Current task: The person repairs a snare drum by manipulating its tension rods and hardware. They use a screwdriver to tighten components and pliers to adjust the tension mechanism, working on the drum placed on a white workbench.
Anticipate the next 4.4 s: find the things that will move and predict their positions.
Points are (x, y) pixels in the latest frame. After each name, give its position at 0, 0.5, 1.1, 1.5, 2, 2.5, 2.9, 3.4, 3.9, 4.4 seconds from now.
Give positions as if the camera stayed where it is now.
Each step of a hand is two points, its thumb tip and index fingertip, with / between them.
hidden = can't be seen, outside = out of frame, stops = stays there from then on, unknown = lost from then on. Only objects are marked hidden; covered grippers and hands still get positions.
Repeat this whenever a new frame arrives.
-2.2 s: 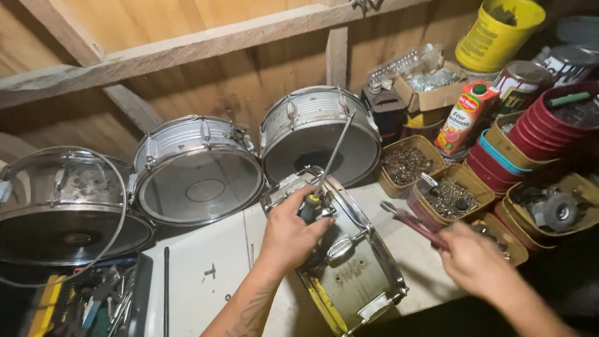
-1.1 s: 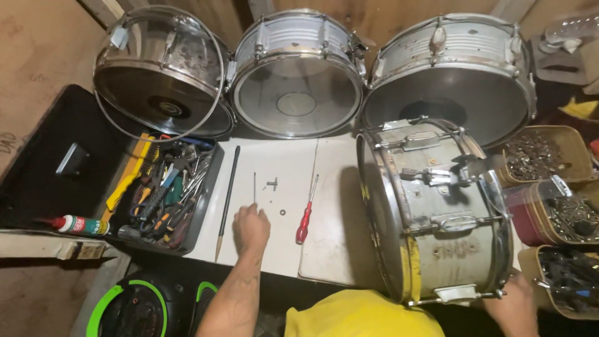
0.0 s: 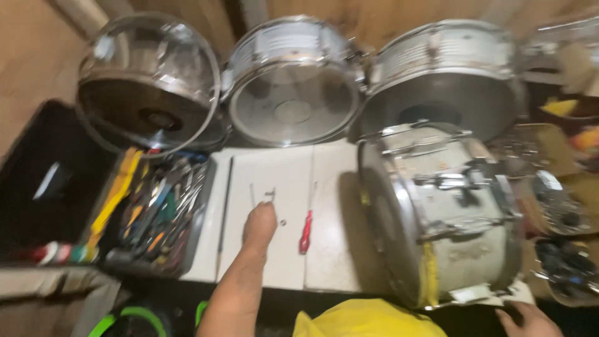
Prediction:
left hand: (264, 213)/(270, 212) (278, 209)/(274, 205) (483, 320)/(485, 319) outside (463, 192)/(464, 185) (474, 169)/(491, 165) (477, 161)/(495, 160) (470, 158)/(480, 155) (467, 157)/(479, 149) (483, 162)/(492, 159)
right hand: (498, 310)/(506, 299) (525, 306)/(526, 298) (454, 302)/(432, 303) (469, 330)/(446, 324) (528, 189)/(528, 183) (490, 163)/(487, 158) (494, 158)/(484, 153) (486, 159)/(480, 153) stops

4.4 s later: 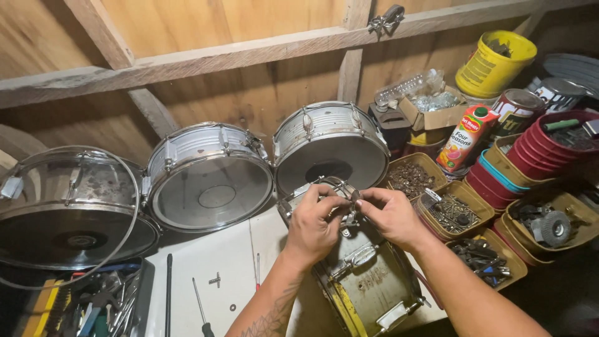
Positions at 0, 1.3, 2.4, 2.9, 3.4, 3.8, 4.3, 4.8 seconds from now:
worn snare drum with yellow-tinted rim: (354, 260) (358, 260) (387, 262) (389, 264) (393, 266) (393, 265) (398, 265) (387, 265)
left hand: (343, 207)/(346, 204) (345, 205)/(346, 201) (349, 210)/(351, 208) (348, 212)/(350, 196) (351, 215)/(356, 201) (354, 216)/(351, 206) (353, 213)/(357, 212) (348, 216)/(344, 206)
right hand: (355, 202)/(351, 199) (359, 196)/(354, 192) (373, 205)/(363, 201) (373, 209)/(363, 202) (379, 206)/(370, 206) (374, 212)/(368, 212) (377, 212)/(371, 212) (368, 214)/(361, 216)

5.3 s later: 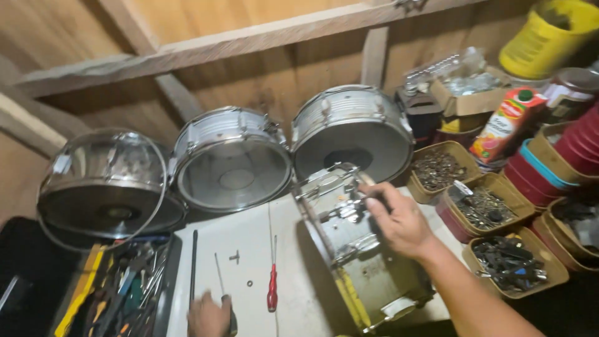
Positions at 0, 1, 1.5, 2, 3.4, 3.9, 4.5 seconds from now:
green and yellow screwdriver: (225, 295) (273, 254) (283, 252) (281, 249) (279, 227) stops
left hand: (228, 295)/(208, 291) (260, 277)/(262, 264) (269, 273)/(271, 261) (266, 270)/(265, 253) (258, 245)/(243, 230) (245, 247)/(232, 219) (238, 239)/(229, 215)
right hand: (370, 201)/(365, 194) (375, 204)/(372, 204) (374, 206)/(374, 206) (374, 207)/(372, 206) (373, 206)/(369, 201) stops

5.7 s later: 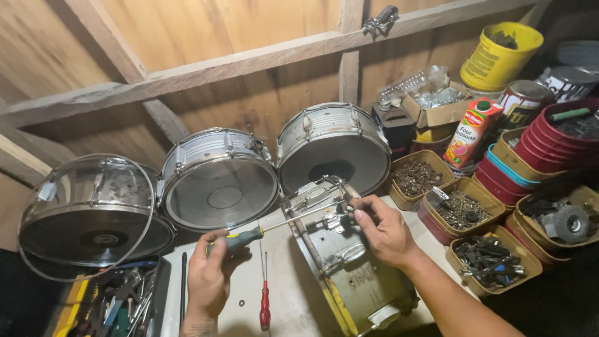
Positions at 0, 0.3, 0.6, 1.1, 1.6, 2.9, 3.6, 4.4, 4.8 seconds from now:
green and yellow screwdriver: (266, 230) (266, 230) (265, 228) (264, 214) (266, 204) (267, 208) (271, 210) (282, 198) (286, 193)
worn snare drum with yellow-tinted rim: (349, 256) (354, 257) (360, 255) (360, 253) (356, 256) (360, 258) (360, 262) stops
left hand: (221, 239)/(225, 235) (221, 233)/(224, 235) (228, 241)/(212, 223) (224, 205)/(223, 205) (227, 207)/(211, 184) (219, 200)/(213, 187) (223, 198)/(222, 189) (247, 205)/(236, 161) (251, 168)/(244, 164)
right hand: (358, 213)/(353, 209) (364, 216)/(357, 211) (364, 217)/(358, 215) (363, 215)/(357, 212) (363, 217)/(358, 213) (363, 220)/(357, 219) (365, 222)/(358, 219) (360, 219)/(353, 217) (363, 222)/(356, 222)

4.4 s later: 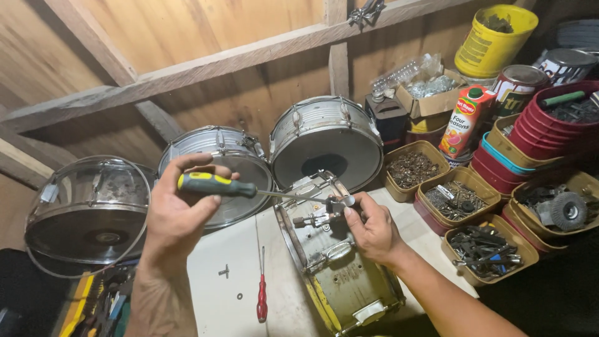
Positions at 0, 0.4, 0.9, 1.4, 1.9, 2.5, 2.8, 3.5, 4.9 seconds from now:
left hand: (221, 200)/(210, 157) (224, 163)/(219, 160) (222, 187)/(217, 161) (228, 173)/(225, 161) (229, 172)/(227, 150) (224, 180)/(228, 160) (226, 192)/(233, 167) (229, 192)/(238, 178) (245, 198)/(229, 208)

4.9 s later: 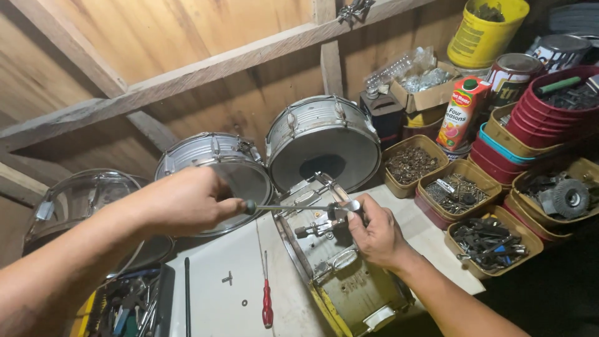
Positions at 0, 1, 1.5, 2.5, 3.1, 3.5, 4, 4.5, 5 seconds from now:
green and yellow screwdriver: (257, 207) (256, 203) (252, 225) (317, 200) (318, 201) (326, 203) (329, 205) (331, 204) (326, 200)
left hand: (244, 208)/(229, 218) (230, 209)/(231, 201) (242, 240)/(236, 235) (336, 221)/(319, 196) (331, 228)/(319, 199) (332, 229)/(322, 204) (333, 232)/(322, 204) (335, 231)/(322, 202) (330, 225)/(323, 200)
right hand: (352, 213)/(346, 216) (349, 207)/(342, 207) (348, 204)/(343, 204) (342, 206)/(338, 199) (341, 206)/(338, 199) (336, 206)/(334, 196) (338, 212)/(335, 201) (340, 208)/(334, 202) (361, 206)/(348, 209)

